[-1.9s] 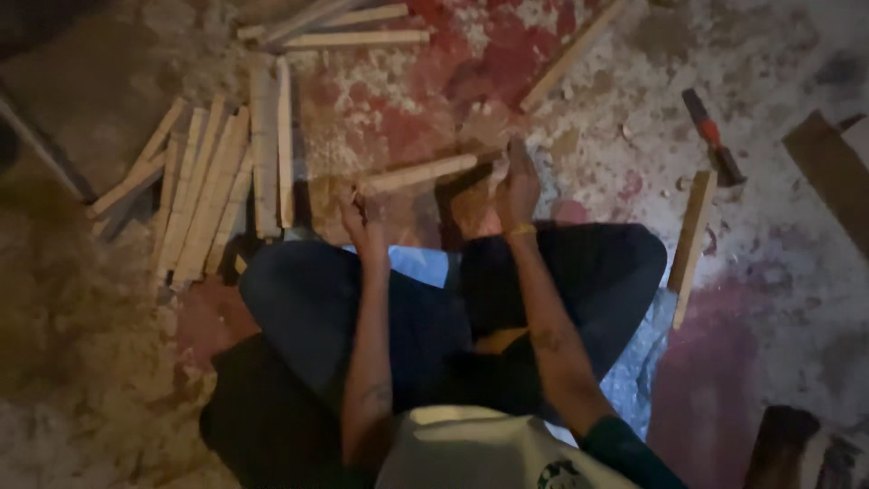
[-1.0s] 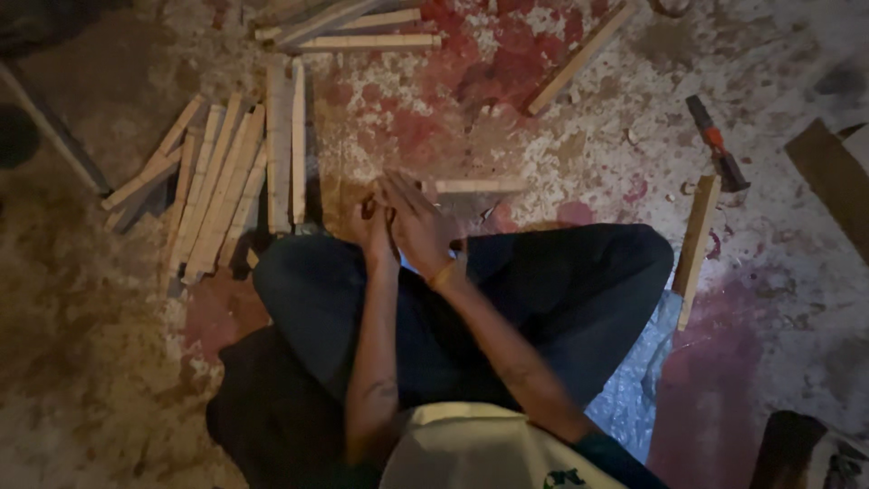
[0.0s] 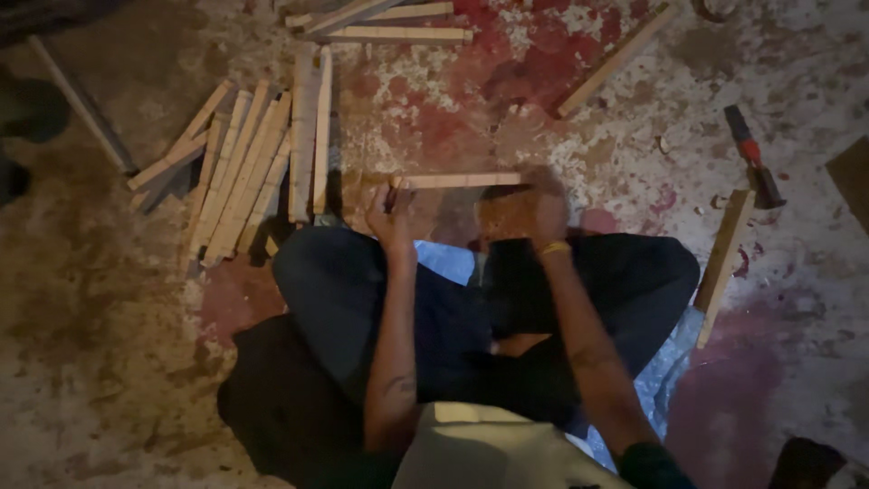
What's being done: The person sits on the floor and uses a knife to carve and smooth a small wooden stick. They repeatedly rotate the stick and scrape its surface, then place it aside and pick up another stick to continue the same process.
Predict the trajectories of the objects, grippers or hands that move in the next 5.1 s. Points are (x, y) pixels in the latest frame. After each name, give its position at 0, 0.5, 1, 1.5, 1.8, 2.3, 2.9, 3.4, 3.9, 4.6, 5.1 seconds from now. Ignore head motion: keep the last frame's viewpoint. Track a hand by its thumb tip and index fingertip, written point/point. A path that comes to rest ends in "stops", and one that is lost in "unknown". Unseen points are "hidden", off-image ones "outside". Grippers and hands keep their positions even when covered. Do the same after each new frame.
light wooden stick with pencil marks: (470, 179) (473, 174) (490, 181) (486, 183) (488, 175) (490, 173) (495, 178) (491, 174) (492, 174) (482, 173) (492, 171)
small piece of sandpaper: (538, 183) (430, 181) (530, 181) (437, 192) (535, 179) (445, 188) (456, 194) (549, 171) (470, 186) (432, 191) (519, 174)
left hand: (405, 177)/(404, 183) (402, 179)/(401, 169) (423, 175)/(417, 167) (427, 192)/(424, 172) (429, 189)/(426, 168) (431, 189)/(428, 170) (436, 200)/(432, 180) (431, 194)/(431, 173) (429, 194)/(427, 172) (414, 186)/(423, 169) (432, 188)/(432, 168)
right hand: (518, 187)/(518, 166) (426, 199)/(420, 163) (519, 186)/(524, 155) (431, 209)/(435, 182) (530, 175)/(532, 151) (453, 215)/(447, 179) (458, 211)/(456, 178) (542, 174)/(542, 157) (471, 196)/(464, 166) (437, 210)/(424, 176) (510, 177)/(515, 153)

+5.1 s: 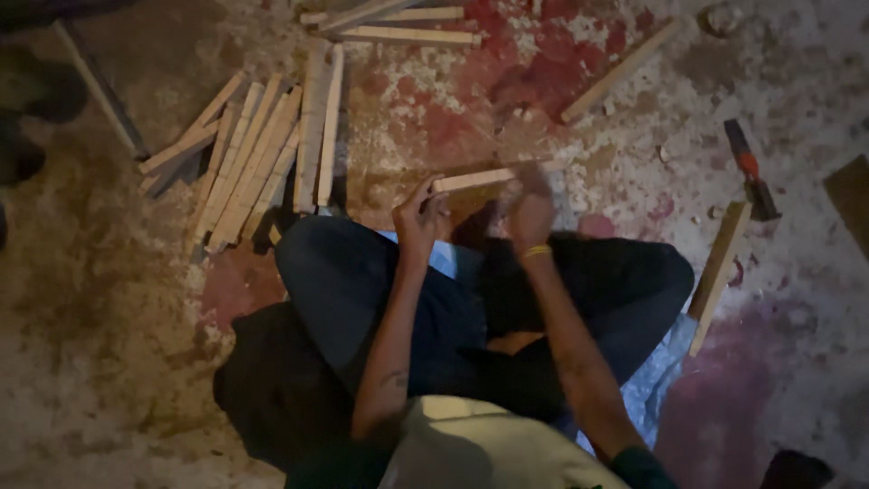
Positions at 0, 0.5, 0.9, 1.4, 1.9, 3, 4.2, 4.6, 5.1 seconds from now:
small piece of sandpaper: (523, 179) (562, 175) (549, 176) (562, 179) (459, 190) (550, 174) (545, 180) (455, 200) (566, 184)
left hand: (437, 190)/(437, 170) (436, 196)/(435, 176) (425, 187)/(418, 189) (429, 180)/(427, 176) (437, 189)/(432, 174) (435, 184)/(433, 175) (420, 180)/(430, 179) (421, 185)/(426, 183) (426, 186)/(431, 178)
right hand: (514, 182)/(520, 159) (551, 161)/(563, 146) (541, 182)/(533, 185) (571, 173)/(575, 147) (460, 215)/(456, 182) (544, 178)/(543, 150) (525, 188)/(535, 154) (452, 214)/(452, 188) (554, 185)/(555, 156)

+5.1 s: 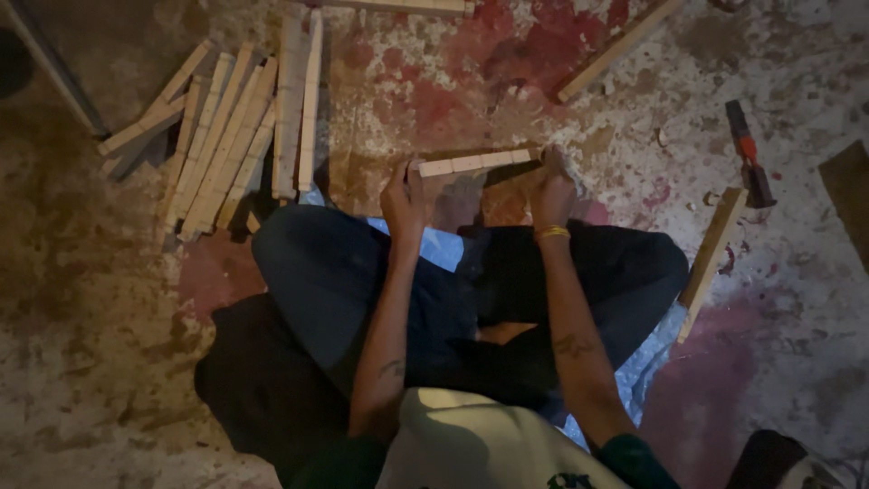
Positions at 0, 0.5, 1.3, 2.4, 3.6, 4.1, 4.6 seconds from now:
light wooden stick with pencil marks: (492, 160) (487, 160) (488, 160) (487, 162) (493, 162) (493, 161) (514, 157)
small piece of sandpaper: (559, 163) (566, 167) (567, 167) (559, 166) (463, 180) (470, 185) (483, 189)
left hand: (414, 164)/(419, 156) (427, 164)/(423, 156) (438, 169)/(426, 157) (430, 160)/(421, 168) (429, 164)/(421, 160) (426, 163)/(424, 172) (447, 164)/(450, 163)
right hand: (546, 164)/(549, 133) (548, 169)/(550, 136) (544, 170)/(549, 137) (537, 170)/(544, 136) (463, 193)/(464, 164) (471, 192)/(477, 159) (500, 192)/(492, 156)

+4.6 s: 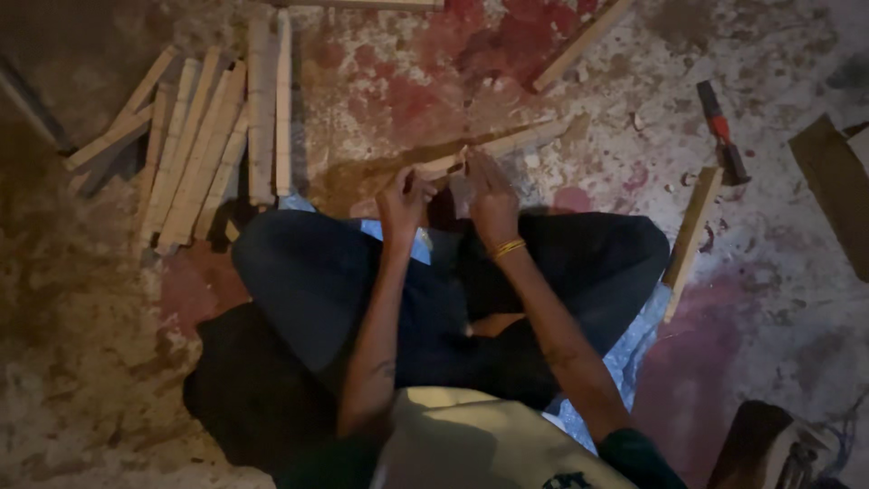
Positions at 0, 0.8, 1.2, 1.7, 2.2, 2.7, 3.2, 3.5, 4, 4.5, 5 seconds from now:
light wooden stick with pencil marks: (492, 149) (479, 153) (482, 157) (473, 150) (467, 148) (472, 154) (472, 154) (460, 157) (455, 156) (465, 155) (462, 158)
small piece of sandpaper: (463, 183) (506, 151) (417, 182) (544, 138) (532, 140) (546, 152) (420, 168) (524, 150) (513, 155) (541, 151) (409, 170)
left hand: (425, 161)/(428, 159) (413, 164)/(411, 154) (395, 171)/(397, 173) (404, 159)/(392, 144) (405, 157)/(397, 137) (410, 165)/(397, 145) (400, 163)/(390, 149) (394, 155)/(383, 145) (386, 156)/(374, 145) (398, 157)/(386, 140) (388, 158)/(373, 148)
right hand: (480, 185)/(469, 150) (492, 165)/(500, 170) (420, 201)/(412, 167) (539, 128)/(536, 112) (559, 122)/(540, 118) (552, 140)/(550, 114) (421, 177)/(419, 143) (518, 156)/(518, 157) (499, 150)/(498, 120) (543, 153)/(533, 124) (407, 191)/(400, 152)

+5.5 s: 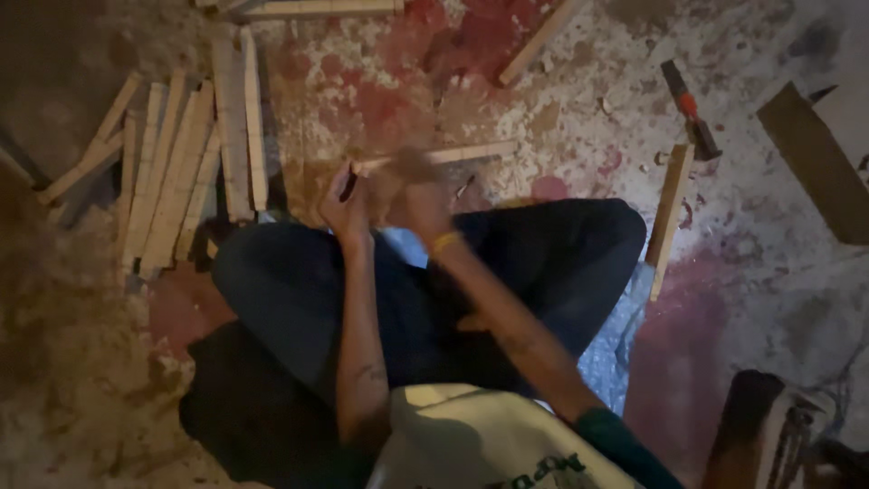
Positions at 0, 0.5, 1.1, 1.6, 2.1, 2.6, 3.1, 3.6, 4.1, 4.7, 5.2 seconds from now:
light wooden stick with pencil marks: (437, 158) (435, 153) (432, 153) (437, 155) (434, 156) (413, 169) (415, 176) (409, 185) (405, 194) (413, 193) (424, 189)
small piece of sandpaper: (405, 170) (480, 152) (505, 150) (478, 158) (375, 173) (443, 176) (453, 184) (480, 187) (472, 198) (479, 195) (482, 194)
left hand: (365, 161)/(350, 149) (366, 155)/(348, 139) (361, 156)/(344, 139) (367, 159)/(349, 142) (362, 168)/(346, 144) (358, 156)/(346, 142) (361, 162)/(351, 153) (320, 162)/(332, 138) (304, 169)/(330, 153) (315, 163)/(335, 147) (328, 157)/(355, 146)
right hand: (395, 181)/(390, 159) (472, 161)/(464, 146) (487, 159)/(487, 161) (458, 166)/(461, 137) (363, 184)/(353, 148) (428, 176)/(426, 151) (441, 181)/(440, 167) (473, 199)/(469, 179) (469, 208)/(464, 181) (473, 202)/(470, 172) (477, 178)/(476, 174)

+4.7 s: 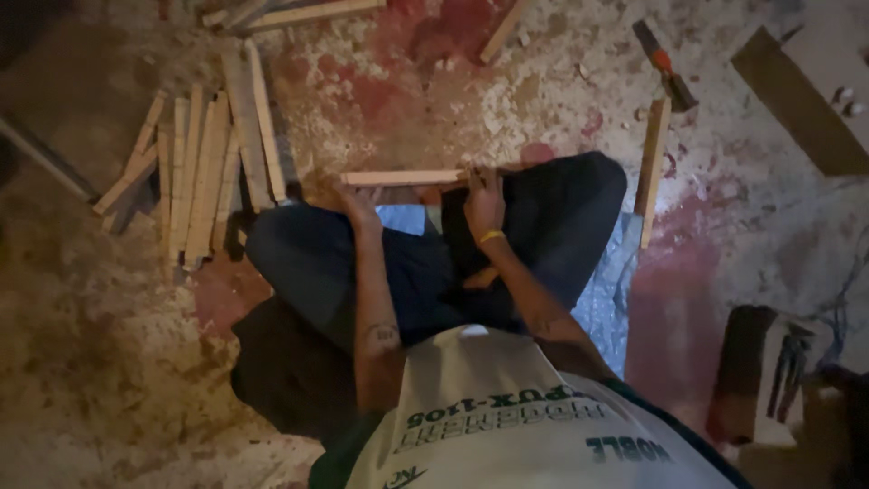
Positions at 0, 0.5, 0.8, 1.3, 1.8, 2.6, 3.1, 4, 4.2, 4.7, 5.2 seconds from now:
light wooden stick with pencil marks: (414, 178) (424, 173) (444, 196) (486, 193) (469, 165) (465, 109) (464, 134) (449, 168) (450, 185) (453, 199) (461, 154)
small piece of sandpaper: (477, 174) (479, 172) (494, 163) (507, 144) (469, 147) (447, 171) (454, 167) (448, 141) (458, 152) (456, 131) (450, 162)
left hand: (320, 159)/(337, 143) (331, 153)/(356, 141) (419, 189)/(422, 198) (482, 231)/(465, 218) (460, 213)/(451, 206) (445, 178)/(437, 164) (456, 198)/(440, 197) (431, 223)/(434, 232) (432, 228)/(438, 239) (429, 218)/(448, 249) (429, 197)/(444, 233)
right hand: (471, 181)/(465, 153) (473, 158)/(471, 154) (488, 140)/(490, 138) (511, 107)/(509, 108) (466, 108)/(459, 119) (436, 147)/(425, 150) (433, 156)/(415, 142) (447, 110)/(418, 126) (448, 117)/(426, 140) (467, 100)/(435, 104) (456, 142)/(428, 141)

